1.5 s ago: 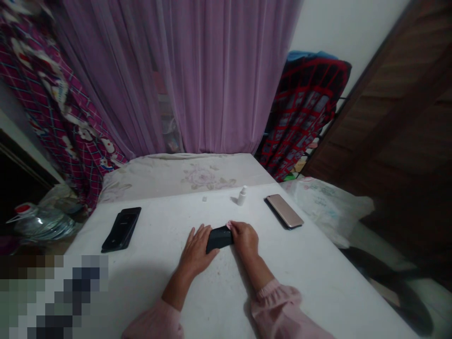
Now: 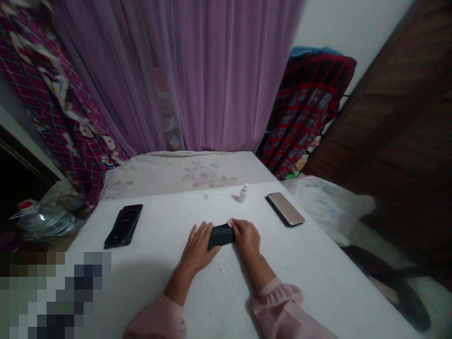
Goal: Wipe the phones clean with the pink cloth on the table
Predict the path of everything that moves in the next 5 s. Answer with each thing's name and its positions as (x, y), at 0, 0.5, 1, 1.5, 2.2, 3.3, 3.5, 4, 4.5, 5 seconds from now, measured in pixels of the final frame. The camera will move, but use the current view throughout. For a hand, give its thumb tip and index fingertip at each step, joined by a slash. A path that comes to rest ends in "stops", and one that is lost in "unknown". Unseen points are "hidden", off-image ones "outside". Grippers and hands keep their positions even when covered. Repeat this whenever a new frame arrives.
small pink cloth: (231, 223) (232, 226) (231, 223) (236, 235) (229, 220) (233, 225) (230, 221) (233, 225) (235, 232) (229, 220)
right hand: (232, 223)/(231, 221) (234, 226)/(232, 224) (233, 223)/(231, 221) (239, 235)/(236, 232) (232, 220)/(230, 218) (235, 225)/(233, 224) (232, 220)/(231, 219) (235, 226)/(233, 224) (238, 231)/(236, 229) (231, 218)/(230, 218)

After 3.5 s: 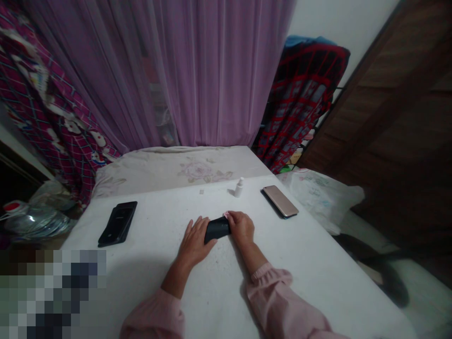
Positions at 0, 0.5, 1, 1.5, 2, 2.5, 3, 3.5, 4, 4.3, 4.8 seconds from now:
small pink cloth: (226, 215) (229, 219) (231, 226) (226, 214) (229, 220) (232, 228) (231, 226) (227, 215) (227, 216) (232, 227) (230, 221)
right hand: (228, 214)/(227, 213) (231, 220)/(229, 218) (234, 225)/(232, 223) (227, 213)/(226, 212) (231, 220)/(230, 219) (235, 227)/(233, 226) (234, 225)/(232, 224) (228, 214)/(227, 213) (229, 215)/(228, 215) (234, 225)/(232, 224) (232, 220)/(230, 219)

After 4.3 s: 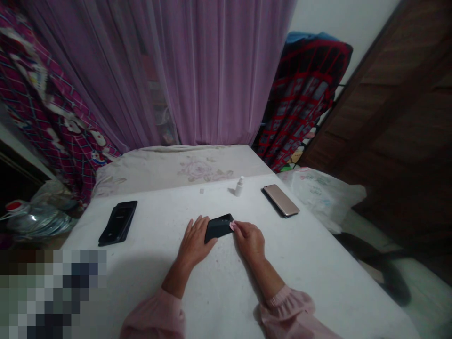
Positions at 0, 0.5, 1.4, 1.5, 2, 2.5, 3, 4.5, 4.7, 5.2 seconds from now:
small pink cloth: (232, 226) (230, 220) (232, 226) (233, 227) (227, 215) (231, 225) (221, 229) (216, 222) (217, 224) (226, 236)
right hand: (234, 225)/(232, 223) (232, 219)/(231, 219) (234, 225)/(232, 222) (235, 226)/(233, 223) (229, 214)/(228, 214) (232, 224)/(229, 224) (223, 227)/(221, 226) (218, 221)/(217, 221) (219, 222)/(218, 222) (228, 234)/(225, 232)

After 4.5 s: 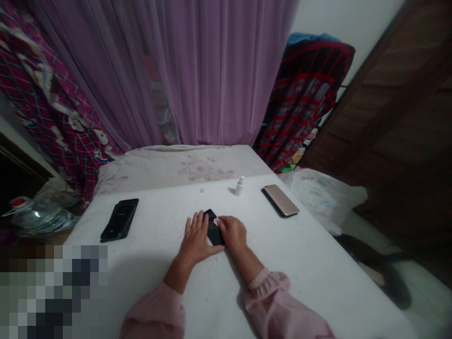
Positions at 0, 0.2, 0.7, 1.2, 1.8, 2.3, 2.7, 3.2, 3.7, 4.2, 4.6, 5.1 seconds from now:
small pink cloth: (216, 221) (217, 223) (225, 234) (218, 223) (224, 233) (222, 230) (215, 220) (220, 228) (224, 233) (217, 224) (222, 230) (225, 236)
right hand: (218, 219)/(216, 219) (219, 221)/(217, 221) (227, 232)/(225, 231) (219, 221)/(217, 220) (226, 232)/(224, 230) (223, 229)/(221, 228) (217, 219)/(215, 219) (223, 228)/(221, 227) (226, 232)/(224, 231) (219, 222)/(217, 221) (224, 229)/(222, 228) (226, 233)/(224, 233)

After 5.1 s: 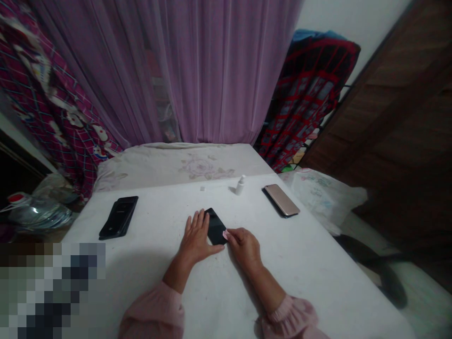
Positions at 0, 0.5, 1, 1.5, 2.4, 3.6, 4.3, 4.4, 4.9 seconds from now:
small pink cloth: (225, 234) (216, 220) (218, 224) (227, 235) (218, 224) (212, 215) (212, 214) (214, 217) (219, 224)
right hand: (226, 232)/(224, 231) (218, 218)/(216, 218) (220, 222)/(218, 221) (229, 234)/(226, 233) (220, 222)/(218, 221) (214, 213)/(212, 213) (214, 212)/(212, 212) (216, 215)/(214, 215) (221, 223)/(219, 222)

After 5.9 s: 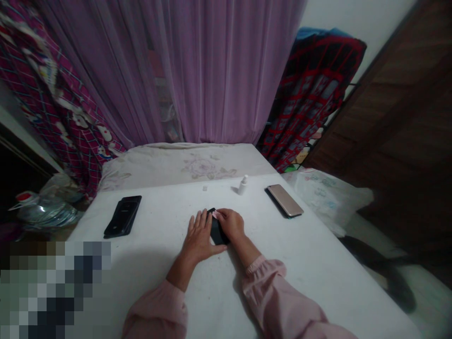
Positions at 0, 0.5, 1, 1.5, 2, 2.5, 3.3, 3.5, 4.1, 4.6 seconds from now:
black smartphone: (218, 227) (219, 226) (218, 226) (220, 235) stops
small pink cloth: (215, 214) (224, 227) (228, 231) (230, 228) (225, 232) (227, 231) (229, 234) (231, 240) (231, 244) (229, 235)
left hand: (223, 246)/(212, 213) (223, 246)/(211, 214) (225, 247)/(210, 215) (219, 247)/(210, 225) (216, 247)/(209, 224) (220, 247)/(211, 224) (219, 246)/(216, 224) stops
right hand: (217, 212)/(215, 212) (226, 226)/(223, 225) (230, 230)/(227, 229) (231, 227)/(229, 225) (228, 232)/(223, 230) (231, 231)/(226, 230) (233, 234)/(228, 232) (233, 240)/(228, 239) (233, 242)/(228, 241) (233, 235)/(228, 234)

